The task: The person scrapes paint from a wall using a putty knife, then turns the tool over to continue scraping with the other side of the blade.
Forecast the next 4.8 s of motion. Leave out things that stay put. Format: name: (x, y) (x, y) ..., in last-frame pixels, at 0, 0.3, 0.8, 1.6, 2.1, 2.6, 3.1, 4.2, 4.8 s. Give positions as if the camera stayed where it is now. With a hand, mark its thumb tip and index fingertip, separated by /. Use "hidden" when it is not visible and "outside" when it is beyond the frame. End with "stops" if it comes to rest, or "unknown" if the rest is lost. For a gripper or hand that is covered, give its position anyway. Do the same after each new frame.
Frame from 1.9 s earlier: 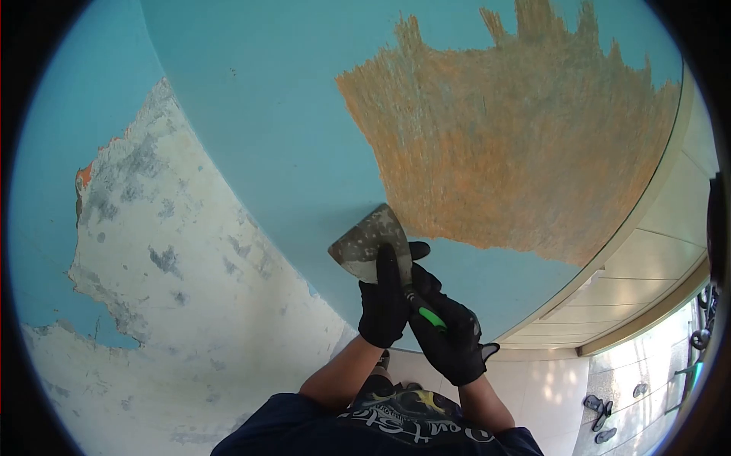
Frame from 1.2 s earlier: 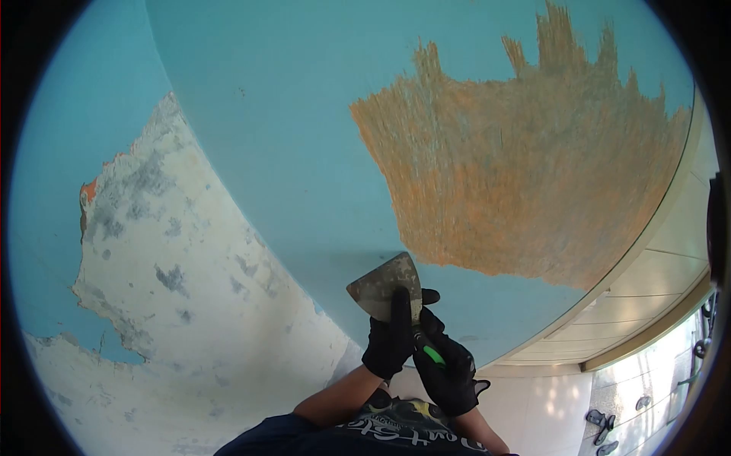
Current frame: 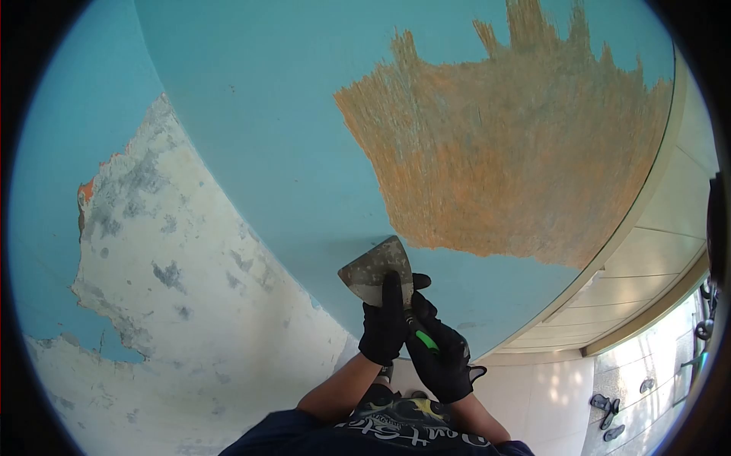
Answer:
putty knife with green and black handle: (391, 292) (391, 285) (389, 289) (387, 282) (387, 279) (398, 291) (396, 292) (396, 285) (405, 297)
right hand: (409, 340)/(416, 313) (412, 333)/(421, 304) (410, 333)/(415, 308) (410, 328)/(415, 302) (414, 326)/(417, 301) (420, 336)/(425, 312) stops

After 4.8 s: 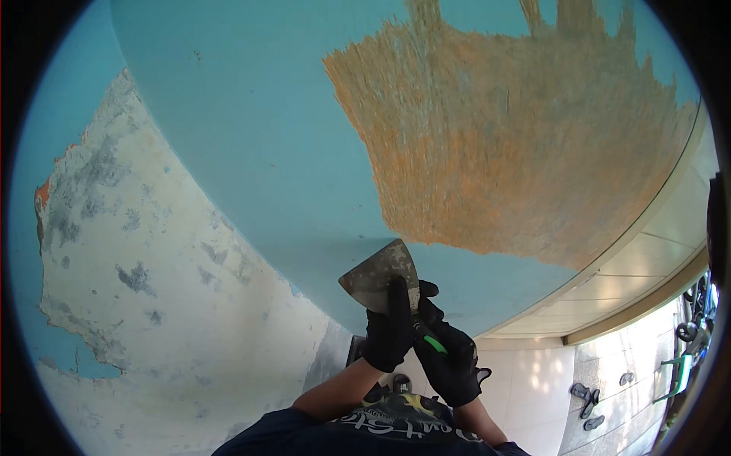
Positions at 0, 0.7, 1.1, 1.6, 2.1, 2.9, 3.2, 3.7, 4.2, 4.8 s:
putty knife with green and black handle: (396, 296) (401, 298) (408, 299) (403, 296) (402, 296) (401, 285) (439, 324) (435, 302) (433, 296) (435, 294)
left hand: (398, 275)/(426, 286) (402, 279)/(433, 291) (405, 280)/(439, 291) (400, 277)/(436, 288) (399, 277)/(434, 288) (400, 274)/(437, 275) (380, 320)/(347, 291) (403, 270)/(404, 279) (395, 261)/(400, 268) (401, 264)/(403, 272)
right hand: (416, 340)/(419, 318) (423, 344)/(427, 323) (428, 346)/(434, 323) (424, 341)/(429, 321) (426, 340)/(431, 319) (438, 325)/(440, 303) (467, 356)/(470, 332) (485, 348)/(489, 307) (496, 323)/(493, 315) (503, 318)/(495, 314)

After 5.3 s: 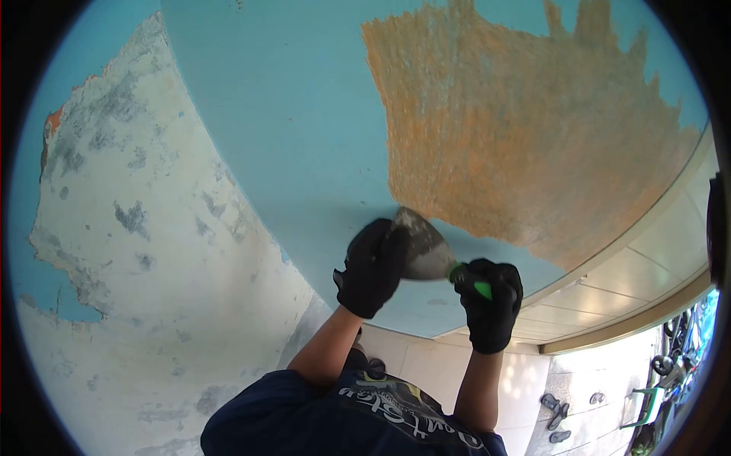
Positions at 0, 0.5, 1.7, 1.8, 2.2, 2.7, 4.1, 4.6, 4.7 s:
putty knife with green and black handle: (434, 261) (413, 317) (420, 268) (419, 266) (417, 271) (421, 266) (418, 250) (413, 265) (415, 266)
left hand: (397, 228)/(396, 231) (389, 279)/(386, 279) (391, 234)/(390, 234) (392, 233)/(391, 232) (379, 231)/(382, 230) (391, 234)/(391, 239) (386, 215)/(386, 222) (379, 234)/(382, 233) (385, 235)/(386, 235)
right hand: (494, 275)/(486, 274) (444, 346)/(444, 308) (440, 298)/(433, 268) (442, 298)/(434, 268) (441, 302)/(432, 269) (444, 297)/(436, 265) (442, 282)/(432, 251) (434, 297)/(426, 262) (434, 297)/(426, 262)

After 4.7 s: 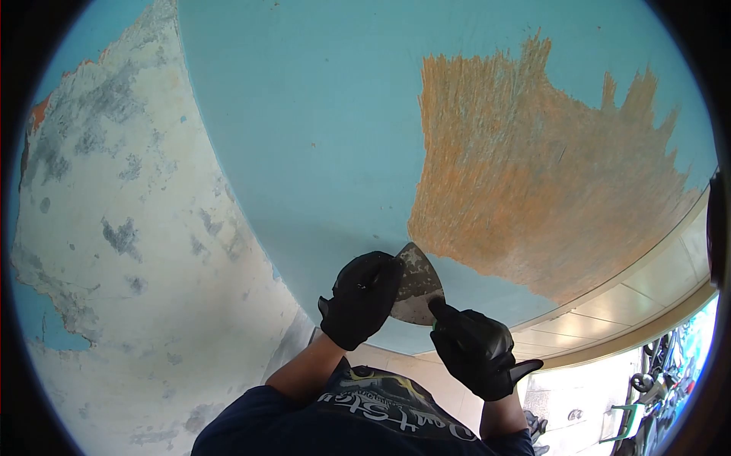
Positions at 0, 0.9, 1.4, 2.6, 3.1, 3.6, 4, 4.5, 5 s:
putty knife with green and black handle: (425, 303) (423, 308) (423, 302) (425, 307) (423, 284) (421, 307) (424, 282) (416, 312) (420, 306)
left hand: (395, 270)/(395, 269) (394, 270)/(393, 272) (395, 267)/(395, 267) (394, 263)/(393, 271) (385, 226)/(387, 241) (387, 260)/(386, 274) (387, 228)/(387, 240) (385, 265)/(384, 275) (388, 258)/(386, 265)
right hand: (441, 333)/(439, 302) (436, 341)/(434, 307) (438, 335)/(436, 301) (446, 353)/(460, 326) (438, 333)/(454, 308) (442, 353)/(455, 329) (442, 330)/(454, 307) (434, 359)/(446, 329) (439, 352)/(452, 323)

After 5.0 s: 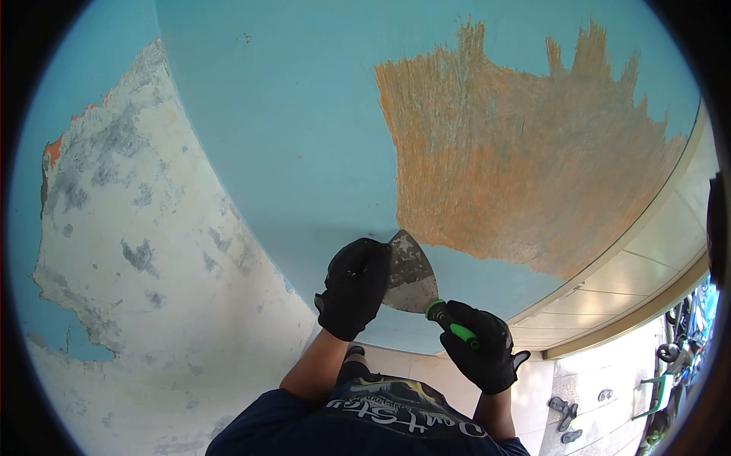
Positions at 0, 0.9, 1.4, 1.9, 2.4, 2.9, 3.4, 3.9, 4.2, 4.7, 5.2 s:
putty knife with green and black handle: (419, 294) (417, 297) (421, 293) (418, 267) (416, 293) (414, 283) (393, 339) (409, 314) (420, 303) (417, 297) (419, 298)
left hand: (384, 252)/(383, 260) (382, 254)/(381, 265) (385, 251)/(385, 263) (377, 219)/(376, 230) (380, 252)/(380, 258) (370, 233)/(370, 238) (360, 326)/(365, 314) (380, 291)/(386, 289) (398, 275)/(400, 272) (396, 263)/(397, 262) (401, 262)/(403, 263)
right hand: (444, 337)/(452, 308) (440, 338)/(449, 309) (444, 334)/(452, 306) (438, 320)/(449, 289) (438, 335)/(446, 306) (437, 327)/(449, 295) (429, 372)/(433, 345) (445, 342)/(454, 317) (445, 339)/(464, 317) (440, 332)/(459, 312) (442, 334)/(458, 315)

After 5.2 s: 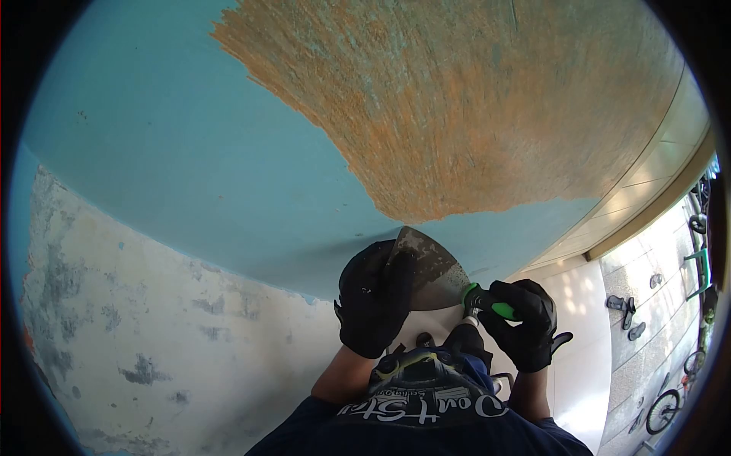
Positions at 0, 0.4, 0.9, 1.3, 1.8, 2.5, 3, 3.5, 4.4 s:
putty knife with green and black handle: (444, 285) (447, 281) (437, 308) (441, 292) (440, 289) (436, 297) (434, 290) (432, 292) (431, 264)
left hand: (408, 255)/(411, 251) (408, 253)/(408, 255) (382, 271)/(380, 263) (392, 254)/(397, 253) (396, 252)/(394, 249) (388, 256)/(393, 257) (386, 249)/(388, 250) (388, 251)/(391, 252) (388, 226)/(377, 220)
right hand: (485, 311)/(497, 287) (484, 302)/(500, 279) (477, 339)/(489, 305) (480, 325)/(484, 295) (472, 319)/(479, 288) (466, 328)/(475, 300) (463, 322)/(471, 293) (460, 320)/(470, 292) (457, 299)/(469, 270)

